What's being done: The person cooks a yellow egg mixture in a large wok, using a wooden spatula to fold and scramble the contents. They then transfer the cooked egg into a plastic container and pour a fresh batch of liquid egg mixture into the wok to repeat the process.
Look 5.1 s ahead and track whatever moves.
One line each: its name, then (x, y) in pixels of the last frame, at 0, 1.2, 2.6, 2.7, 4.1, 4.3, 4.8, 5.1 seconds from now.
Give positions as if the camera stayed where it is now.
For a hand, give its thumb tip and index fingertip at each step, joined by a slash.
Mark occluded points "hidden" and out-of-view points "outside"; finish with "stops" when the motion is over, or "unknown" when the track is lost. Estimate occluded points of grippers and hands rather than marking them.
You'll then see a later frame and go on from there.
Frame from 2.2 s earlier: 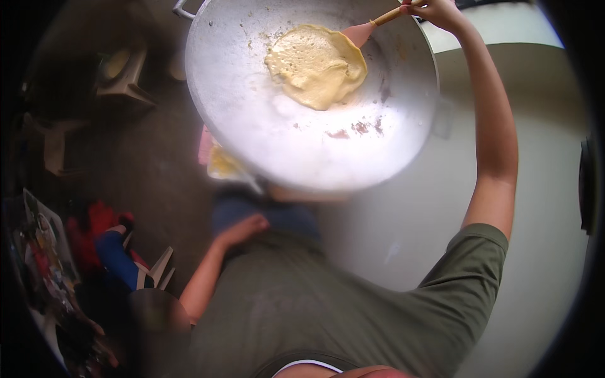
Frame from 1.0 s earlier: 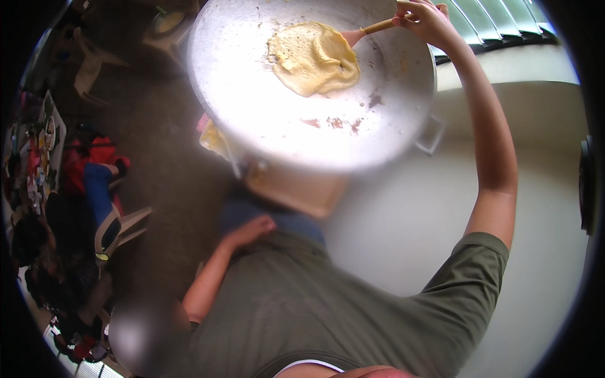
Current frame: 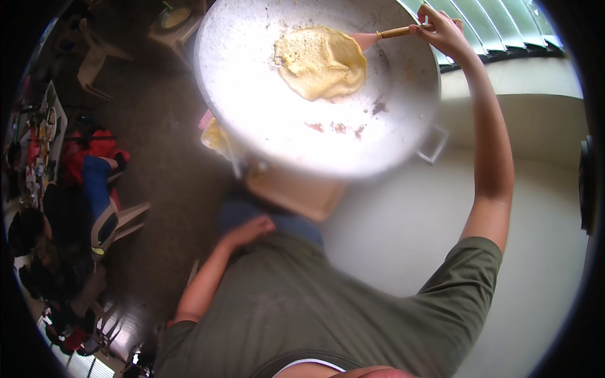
pink spatula with wooden handle: (382, 35) (388, 33) (392, 52) (407, 58) (353, 27) (401, 38) (372, 85) (363, 101)
yellow cooked omelette: (320, 63) (321, 61) (341, 73) (336, 74) (336, 74) (336, 74) (332, 70) (324, 72)
left hand: (271, 226)/(273, 228) (272, 226)/(274, 229) (274, 223)/(276, 224) (273, 222)/(275, 223) (228, 197)/(230, 201) (228, 196)/(230, 200) (231, 196)/(233, 199) (232, 193)/(234, 197)
right hand: (414, 30)/(425, 22) (418, 30)/(435, 29) (434, 67)/(465, 68) (451, 70)/(478, 65) (391, 34)/(408, 36) (437, 50)/(451, 53) (409, 103)/(424, 118) (402, 117)/(419, 134)

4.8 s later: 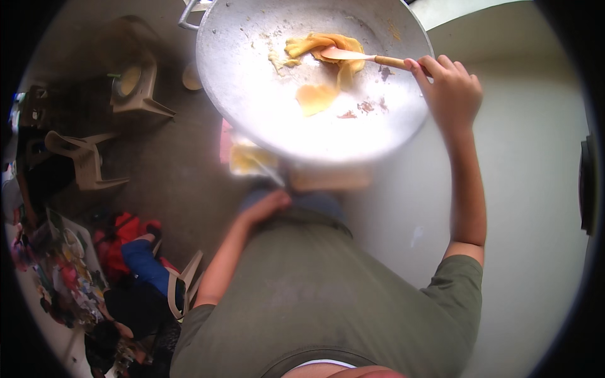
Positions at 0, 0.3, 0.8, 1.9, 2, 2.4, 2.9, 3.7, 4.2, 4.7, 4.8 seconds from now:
pink spatula with wooden handle: (375, 59) (377, 76) (400, 47) (379, 48) (371, 46) (342, 58) (321, 10) (272, 21) outside (455, 190) (436, 195)
yellow cooked omelette: (329, 57) (325, 62) (323, 71) (321, 67) (320, 67) (307, 80) (314, 84) stops
left hand: (287, 200)/(289, 202) (288, 198)/(290, 200) (287, 197)/(290, 200) (293, 199)/(296, 200) (294, 200)/(297, 201) (295, 200)/(297, 201) (283, 204)/(285, 205) (272, 210)/(274, 211) (275, 203)/(276, 207) (304, 166)/(302, 164) (305, 152)/(306, 150)
right hand: (413, 64)/(428, 70) (415, 79)/(432, 87) (443, 52)/(453, 49) (411, 43)/(424, 42) (400, 40)/(413, 38) (371, 50)/(379, 44) (367, 3)/outside outside (432, 4)/outside (475, 204)/(469, 208) (459, 204)/(453, 208)

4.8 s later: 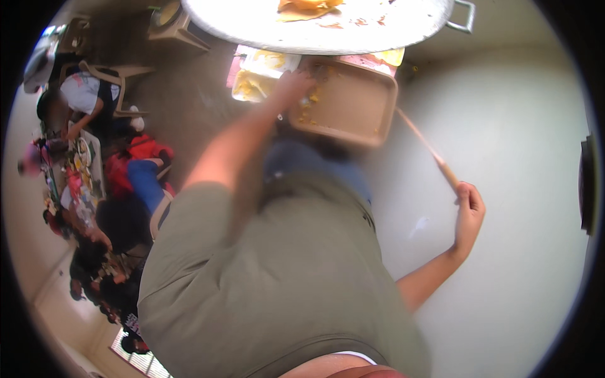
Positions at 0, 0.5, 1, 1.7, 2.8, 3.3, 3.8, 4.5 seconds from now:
pink spatula with wooden handle: (439, 161) (423, 168) (455, 155) (495, 89) outside outside outside (483, 89)
yellow cooked omelette: (307, 9) (307, 9) (307, 9) (307, 9) (328, 12) (325, 9) (323, 28) (415, 40)
metal spoon: hidden hidden hidden (325, 112) (175, 9) outside outside outside
left hand: (307, 86)/(310, 84) (323, 78)/(321, 78) (306, 96)/(305, 91) (305, 122)/(303, 118) (152, 41)/(154, 32) outside outside outside
right hand: (465, 181)/(458, 188) (445, 179)/(440, 188) (482, 174)/(471, 180) (531, 141)/(519, 139) outside outside outside (522, 124)/(519, 136)

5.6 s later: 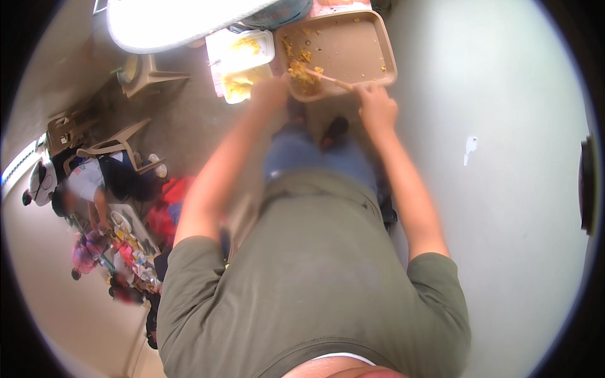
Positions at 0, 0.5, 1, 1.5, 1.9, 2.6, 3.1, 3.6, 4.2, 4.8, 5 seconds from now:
pink spatula with wooden handle: (334, 80) (308, 66) outside outside outside outside outside outside outside outside (333, 52)
yellow cooked omelette: (302, 76) (283, 65) stops
metal spoon: (285, 76) (264, 67) hidden hidden hidden hidden (112, 22) (142, 10) (150, 11) (123, 34) (198, 67)
left hand: (282, 88)/(285, 81) (258, 78)/(261, 71) (233, 68)/(231, 66) (219, 62)/(218, 64) (221, 60)/(220, 62) (206, 65)/(205, 67) (101, 37)/(98, 37) (130, 16)/(130, 18) (135, 12)/(136, 13) (104, 42)/(103, 44) (174, 82)/(168, 82)
right hand: (368, 99)/(359, 89) (336, 77)/(326, 66) outside outside outside outside outside outside outside outside (398, 76)/(387, 60)

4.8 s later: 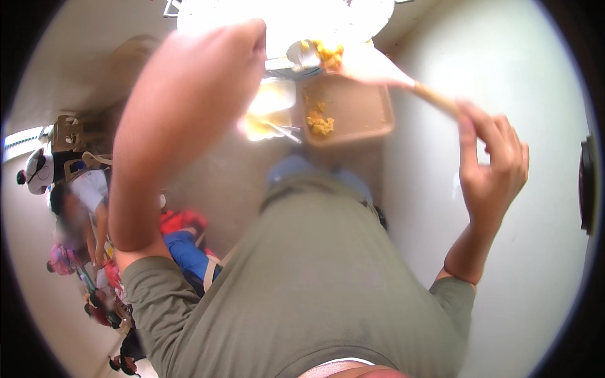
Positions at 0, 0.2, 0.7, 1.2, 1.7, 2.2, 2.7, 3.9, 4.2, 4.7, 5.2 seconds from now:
pink spatula with wooden handle: (414, 87) (433, 146) (358, 126) (381, 129) (378, 123) stops
metal spoon: (286, 60) (373, 144) (329, 131) (331, 127) (329, 137) (340, 146) (338, 147) (327, 142) (327, 138) (326, 132) (326, 128)
purple container of egg mixture: hidden (388, 23) (388, 23) (388, 23) (388, 23) (377, 21) (380, 15) (494, 106) (511, 119) (506, 104) (466, 68)
left hand: (257, 52)/(245, 53) (333, 143)/(324, 140) (323, 135)/(316, 133) (322, 139)/(317, 135) (331, 154)/(331, 157) (341, 163)/(341, 164) (338, 165)/(339, 167) (321, 154)/(317, 154) (327, 140)/(322, 140) (323, 121)/(319, 119) (323, 136)/(318, 138)
right hand: (466, 118)/(461, 106) (476, 172)/(473, 162) (382, 136)/(382, 135) (407, 143)/(407, 138) (407, 43)/(409, 45) (390, 26)/(392, 30) (393, 16)/(394, 16) (521, 111)/(512, 100) (538, 122)/(527, 111) (530, 112)/(517, 104) (481, 80)/(471, 75)

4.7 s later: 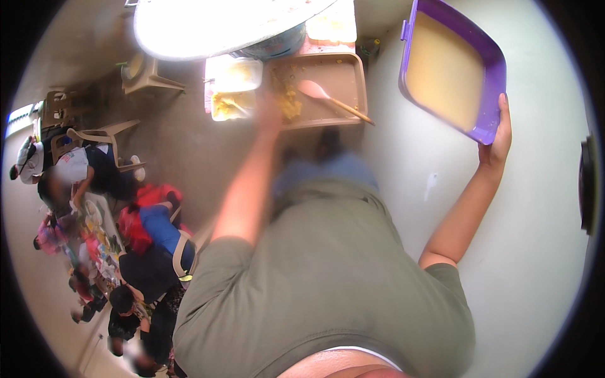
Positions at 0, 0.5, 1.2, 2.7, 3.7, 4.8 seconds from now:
pink spatula with wooden handle: (333, 100) (333, 100) (333, 100) (330, 102) (340, 123) (218, 33)
purple container of egg mixture: (453, 72) (422, 40) outside (331, 18) (331, 18) hidden
left hand: (275, 100)/(271, 97) (280, 115)/(275, 117) (279, 126)/(280, 129) (268, 136)/(268, 137) (238, 166)/(242, 168) (221, 146)/(225, 149)
right hand: (505, 96)/(490, 86) (451, 60)/(442, 56) outside (360, 116)/(369, 106) (375, 136)/(382, 130) (404, 7)/(418, 8)

